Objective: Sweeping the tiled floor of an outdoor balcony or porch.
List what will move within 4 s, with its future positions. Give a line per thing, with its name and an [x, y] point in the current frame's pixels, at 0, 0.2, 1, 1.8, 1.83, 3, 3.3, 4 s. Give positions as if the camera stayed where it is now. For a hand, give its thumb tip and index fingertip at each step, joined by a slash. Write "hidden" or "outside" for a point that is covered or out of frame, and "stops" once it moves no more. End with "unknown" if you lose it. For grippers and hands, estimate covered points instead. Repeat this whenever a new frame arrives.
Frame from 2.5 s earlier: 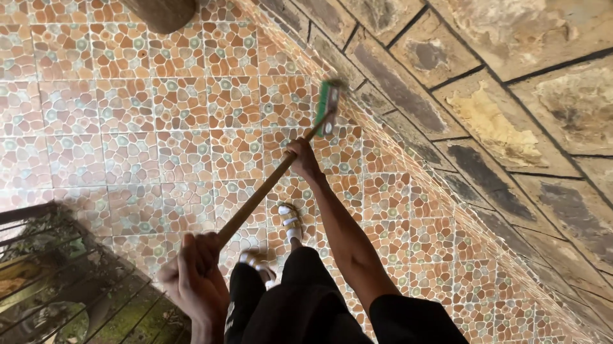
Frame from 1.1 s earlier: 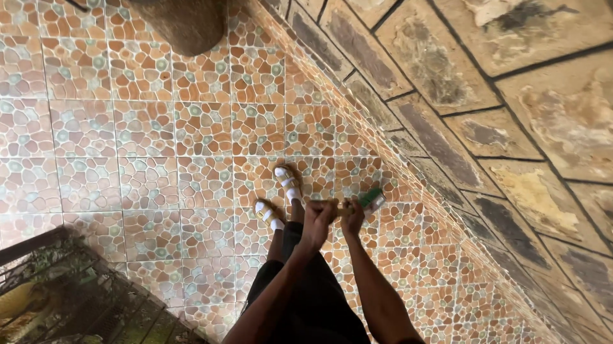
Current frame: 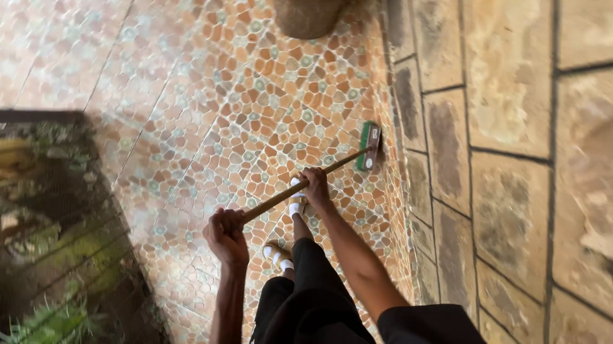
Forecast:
wooden-handled broom with green bristles: [300, 186] [241, 193] [209, 214] [242, 240] [225, 247] outside [230, 317] outside
left hand: [214, 219]/[225, 240] [148, 258]/[164, 275] [123, 283]/[145, 306] [197, 277]/[208, 276] [171, 288]/[186, 288] outside outside outside
right hand: [298, 173]/[304, 179] [240, 181]/[246, 186] [210, 204]/[221, 205] [247, 226]/[250, 222] [231, 233]/[234, 230] [171, 322]/[166, 318] [247, 299]/[243, 295] outside

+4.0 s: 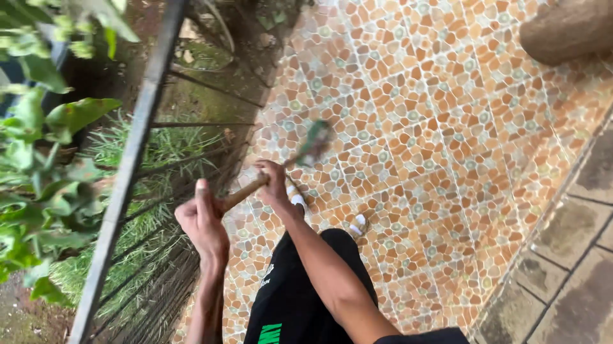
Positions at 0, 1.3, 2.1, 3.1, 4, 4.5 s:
wooden-handled broom with green bristles: [260, 182] [252, 160] [356, 140] [325, 129] [357, 56] [418, 92]
left hand: [199, 183]/[217, 214] [218, 182]/[227, 203] [301, 134]/[310, 147] [289, 117]/[293, 129] [315, 22]/[315, 62] [380, 86]/[381, 97]
right hand: [259, 169]/[255, 164] [254, 156]/[253, 157] [350, 142]/[351, 132] [332, 138]/[327, 125] [359, 82]/[351, 65] [418, 94]/[420, 84]

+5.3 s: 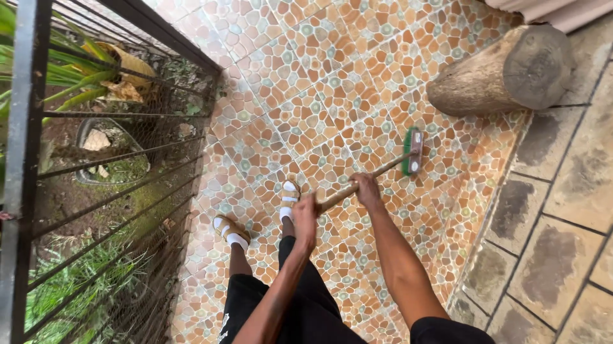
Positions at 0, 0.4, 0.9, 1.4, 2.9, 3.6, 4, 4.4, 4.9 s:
wooden-handled broom with green bristles: [351, 189] [182, 233] [292, 214] [122, 236] [238, 184] [119, 266] [253, 250] [439, 218] [459, 164]
left hand: [312, 195]/[315, 213] [79, 291]/[113, 313] [248, 220]/[255, 239] [68, 265]/[85, 279] [202, 213]/[204, 246] [77, 320]/[84, 315] [195, 291]/[199, 309] [419, 232]/[408, 249] [434, 152]/[430, 171]
right hand: [349, 181]/[346, 178] [192, 224]/[174, 217] [306, 206]/[294, 194] [152, 216]/[136, 211] [252, 184]/[240, 175] [138, 248]/[135, 240] [266, 234]/[256, 225] [428, 214]/[426, 206] [446, 158]/[447, 158]

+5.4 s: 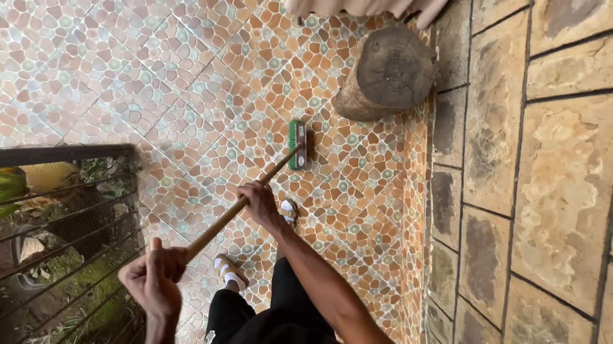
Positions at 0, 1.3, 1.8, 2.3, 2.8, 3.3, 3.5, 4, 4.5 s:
wooden-handled broom with green bristles: [239, 204] [248, 230] [42, 288] [119, 284] [16, 324] [77, 271] [191, 234] [352, 173] [259, 196]
left hand: [156, 242]/[171, 275] [185, 268]/[206, 274] outside [29, 342]/outside outside outside [110, 262]/[125, 275] [323, 191]/[324, 210] [175, 214]/[185, 240]
right hand: [240, 194]/[241, 199] [259, 219]/[255, 219] [77, 271]/[79, 273] [159, 264]/[155, 265] [61, 301]/[58, 303] [124, 252]/[113, 253] [217, 223]/[207, 220] [355, 163]/[354, 159] [256, 195]/[251, 196]

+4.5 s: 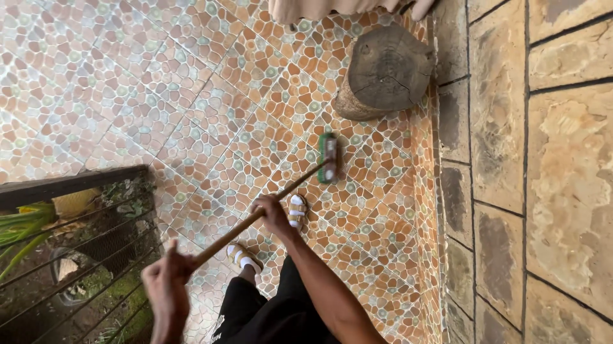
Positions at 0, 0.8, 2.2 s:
wooden-handled broom with green bristles: [257, 214] [249, 220] [38, 326]
left hand: [173, 246]/[185, 269] [171, 269]/[187, 278] outside
right hand: [257, 211]/[252, 213] [257, 216]/[250, 214] [85, 304]/[74, 302]

